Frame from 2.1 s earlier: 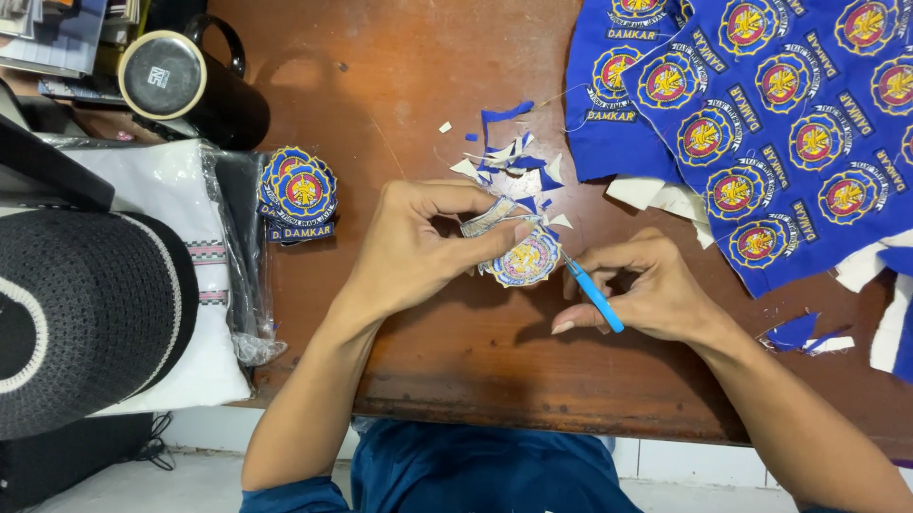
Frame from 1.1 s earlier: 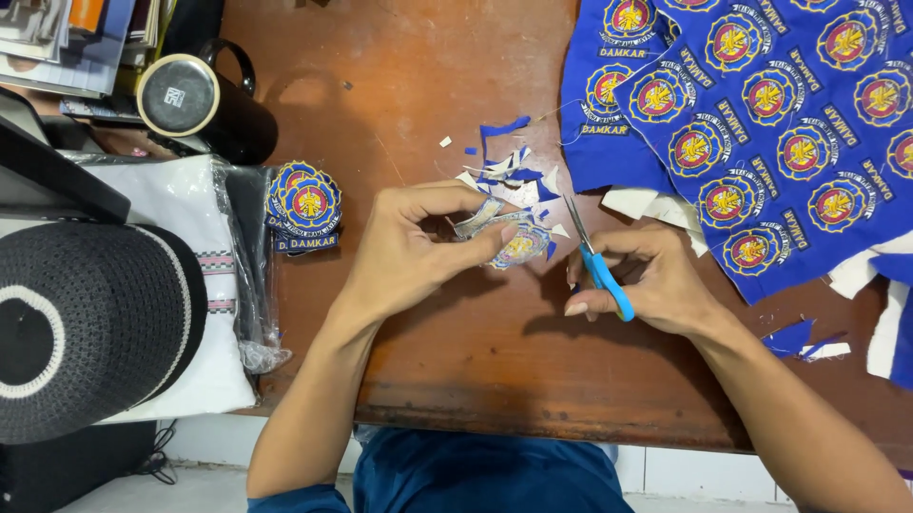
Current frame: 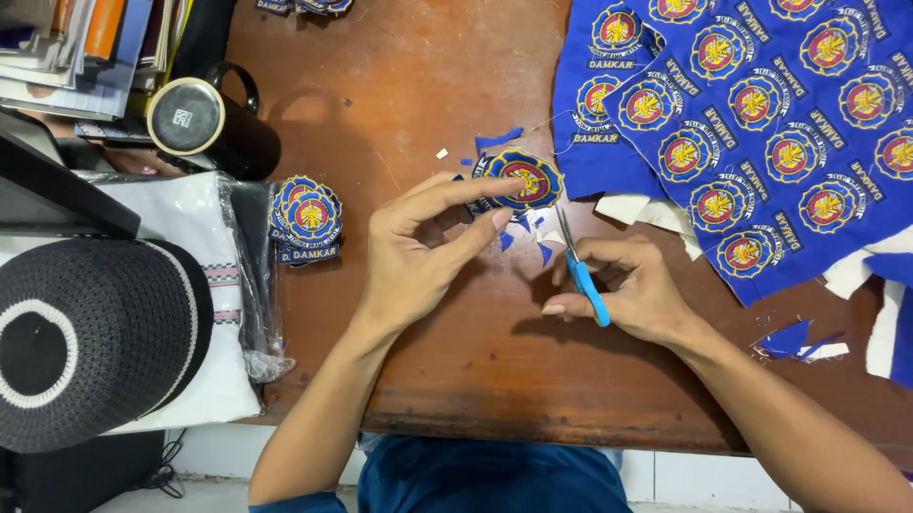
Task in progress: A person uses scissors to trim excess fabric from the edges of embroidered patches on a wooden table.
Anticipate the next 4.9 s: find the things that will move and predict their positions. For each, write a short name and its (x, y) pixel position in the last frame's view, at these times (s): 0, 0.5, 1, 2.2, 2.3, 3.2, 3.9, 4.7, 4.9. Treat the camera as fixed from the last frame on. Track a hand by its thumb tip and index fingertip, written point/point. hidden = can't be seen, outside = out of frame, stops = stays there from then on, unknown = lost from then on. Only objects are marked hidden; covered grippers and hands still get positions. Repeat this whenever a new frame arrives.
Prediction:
embroidered DAMKAR patch: (512, 182) (511, 230) (514, 242) (538, 244) (538, 244) (516, 245) (509, 246) stops
small blue-handled scissors: (578, 266) (574, 274) (570, 286) (577, 290) (577, 290) (573, 277) (569, 274) stops
left hand: (507, 214)/(512, 186) (526, 232)/(524, 212) (532, 236)/(524, 218) (547, 233)/(541, 228) (549, 233)/(541, 225) (525, 221)/(519, 208) stops
right hand: (549, 313)/(563, 290) (554, 328)/(556, 299) (550, 341)/(555, 314) (547, 324)/(553, 300) (546, 321)/(555, 303) (551, 320)/(563, 301) (542, 310)/(558, 292) (533, 301)/(554, 286) (533, 302)/(554, 287)

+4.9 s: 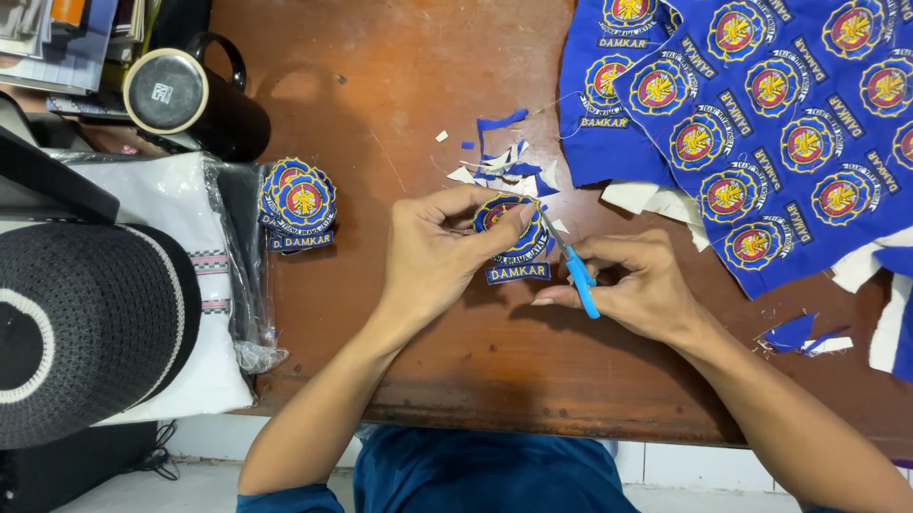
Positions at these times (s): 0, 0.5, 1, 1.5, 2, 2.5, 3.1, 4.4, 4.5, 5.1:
embroidered DAMKAR patch: (514, 237) (516, 233) (521, 233) (520, 232) (517, 233) (516, 237) (486, 211) (498, 197) stops
left hand: (529, 216)/(525, 202) (530, 212)/(522, 201) (536, 207)/(531, 198) (534, 208)/(528, 196) (532, 208)/(526, 196) (538, 213)/(529, 202) (509, 209)/(513, 202) (525, 222)/(521, 222) (525, 225)/(522, 218) (526, 230)/(523, 221)
right hand: (538, 296)/(561, 280) (543, 299)/(562, 283) (540, 275)/(564, 269) (542, 299)/(563, 286) (534, 285)/(560, 278) (540, 291)/(558, 277) (542, 289)/(556, 251) (562, 337)/(573, 309) stops

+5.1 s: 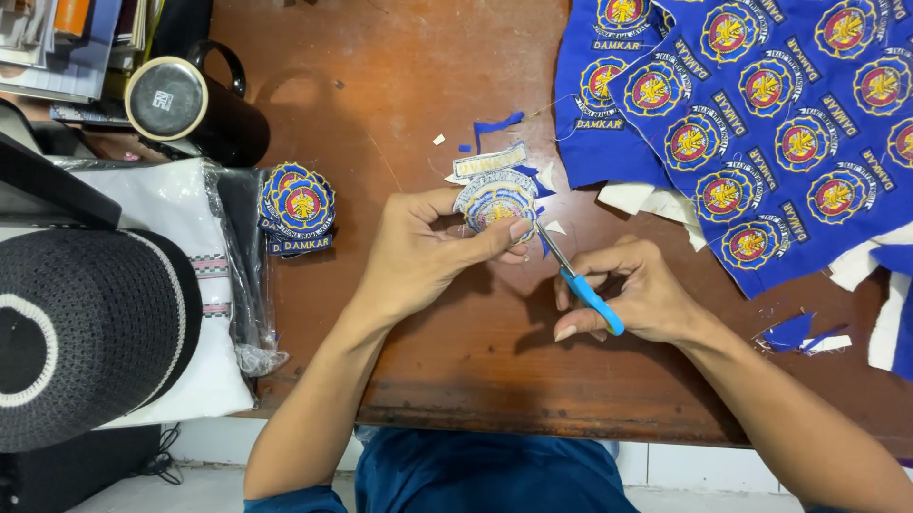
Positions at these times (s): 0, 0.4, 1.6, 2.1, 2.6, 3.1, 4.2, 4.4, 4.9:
right hand: (560, 337)/(569, 313) (554, 325)/(563, 306) (550, 319)/(563, 301) stops

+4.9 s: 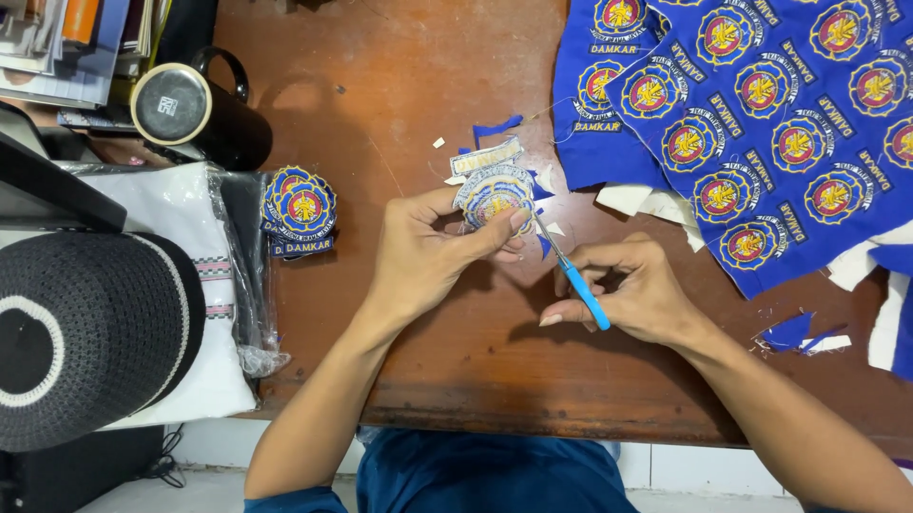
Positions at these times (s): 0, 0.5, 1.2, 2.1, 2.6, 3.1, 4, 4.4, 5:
embroidered DAMKAR patch: (495, 191) (495, 193) (493, 191) (495, 192) (495, 221) (509, 202) (506, 213) (514, 234) (506, 232)
small blue-handled scissors: (572, 272) (572, 269) (570, 270) (571, 269) (581, 255) (587, 253) (581, 266) (578, 267) (585, 261)
left hand: (522, 216)/(514, 208) (522, 219)/(513, 207) (522, 216)/(514, 208) (524, 218)/(514, 211) (534, 227)/(528, 194) (502, 223)/(540, 173) (527, 217)/(529, 176) (535, 218)/(532, 195) (535, 226)/(530, 185)
right hand: (546, 315)/(560, 302) (547, 312)/(565, 300) (546, 313)/(561, 302) (546, 311)/(561, 300) (551, 300)/(562, 286) (554, 295)/(566, 283) (549, 315)/(564, 287) (546, 314)/(557, 291) (552, 308)/(562, 286)

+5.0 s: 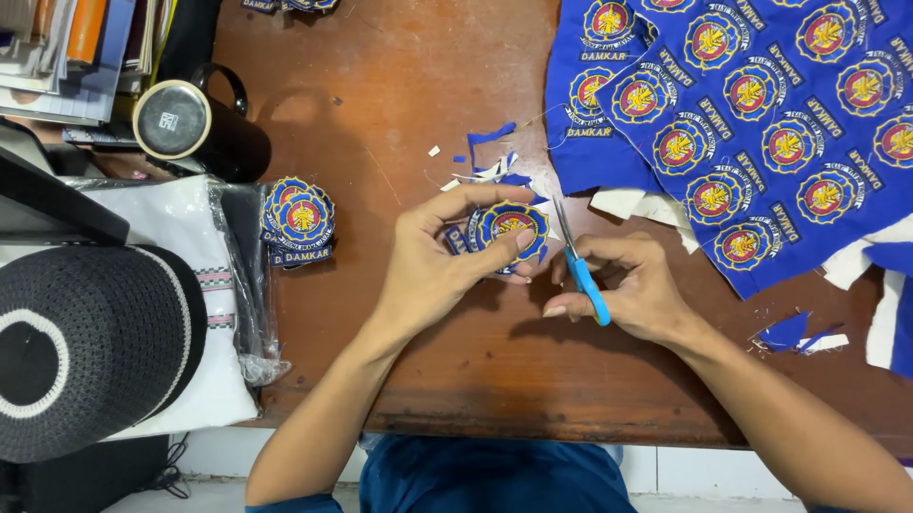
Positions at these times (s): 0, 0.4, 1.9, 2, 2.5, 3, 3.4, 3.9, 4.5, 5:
embroidered DAMKAR patch: (498, 238) (497, 223) (498, 226) (498, 226) (495, 228) (493, 229) (493, 229) (493, 229) (491, 224) (490, 203)
left hand: (526, 232)/(520, 192) (521, 234)/(513, 209) (520, 216)/(518, 216) (516, 219)/(513, 216) (510, 225)/(507, 218) (507, 226)/(507, 221) (509, 225)/(508, 222) (511, 222)/(511, 217) (510, 218)/(513, 210) (500, 218)/(517, 179)
right hand: (546, 311)/(555, 289) (544, 309)/(554, 290) (547, 321)/(557, 303) (547, 318)/(556, 301) (544, 316)/(555, 304) (543, 320)/(555, 308) (539, 320)/(551, 308) (538, 319)/(550, 307) (541, 320)/(550, 303) (548, 308)/(567, 294)

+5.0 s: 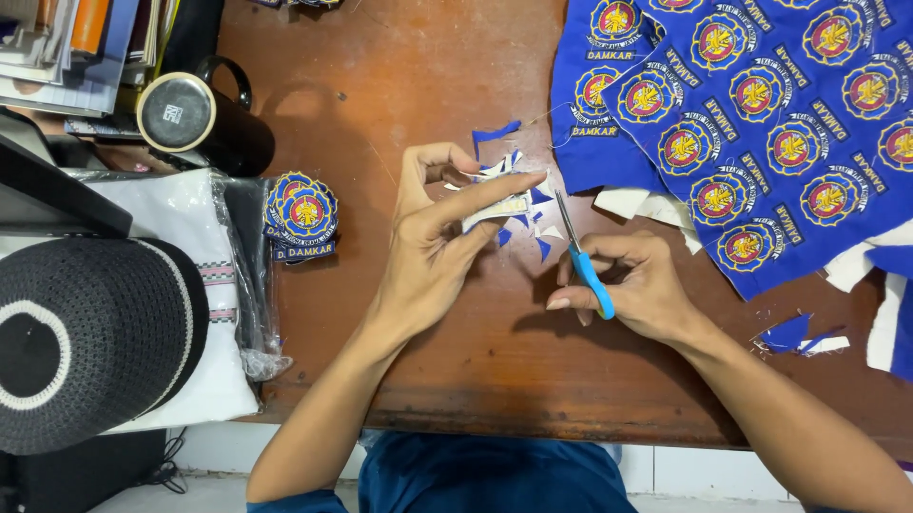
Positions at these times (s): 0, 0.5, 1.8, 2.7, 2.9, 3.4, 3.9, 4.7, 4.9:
embroidered DAMKAR patch: (496, 200) (515, 199) (520, 232) (511, 242) stops
small blue-handled scissors: (581, 258) (589, 253) (571, 284) stops
left hand: (507, 214)/(524, 176) (496, 241)/(552, 187) (536, 232)/(509, 216) (536, 232)/(526, 213) (537, 233)/(525, 215) (538, 232)/(524, 217) (541, 235)/(526, 220) (547, 239)/(531, 224) (547, 242)/(533, 225)
right hand: (552, 305)/(570, 292) (556, 297)/(573, 286) (543, 328)/(551, 303) (546, 333)/(556, 311) (545, 328)/(555, 306) stops

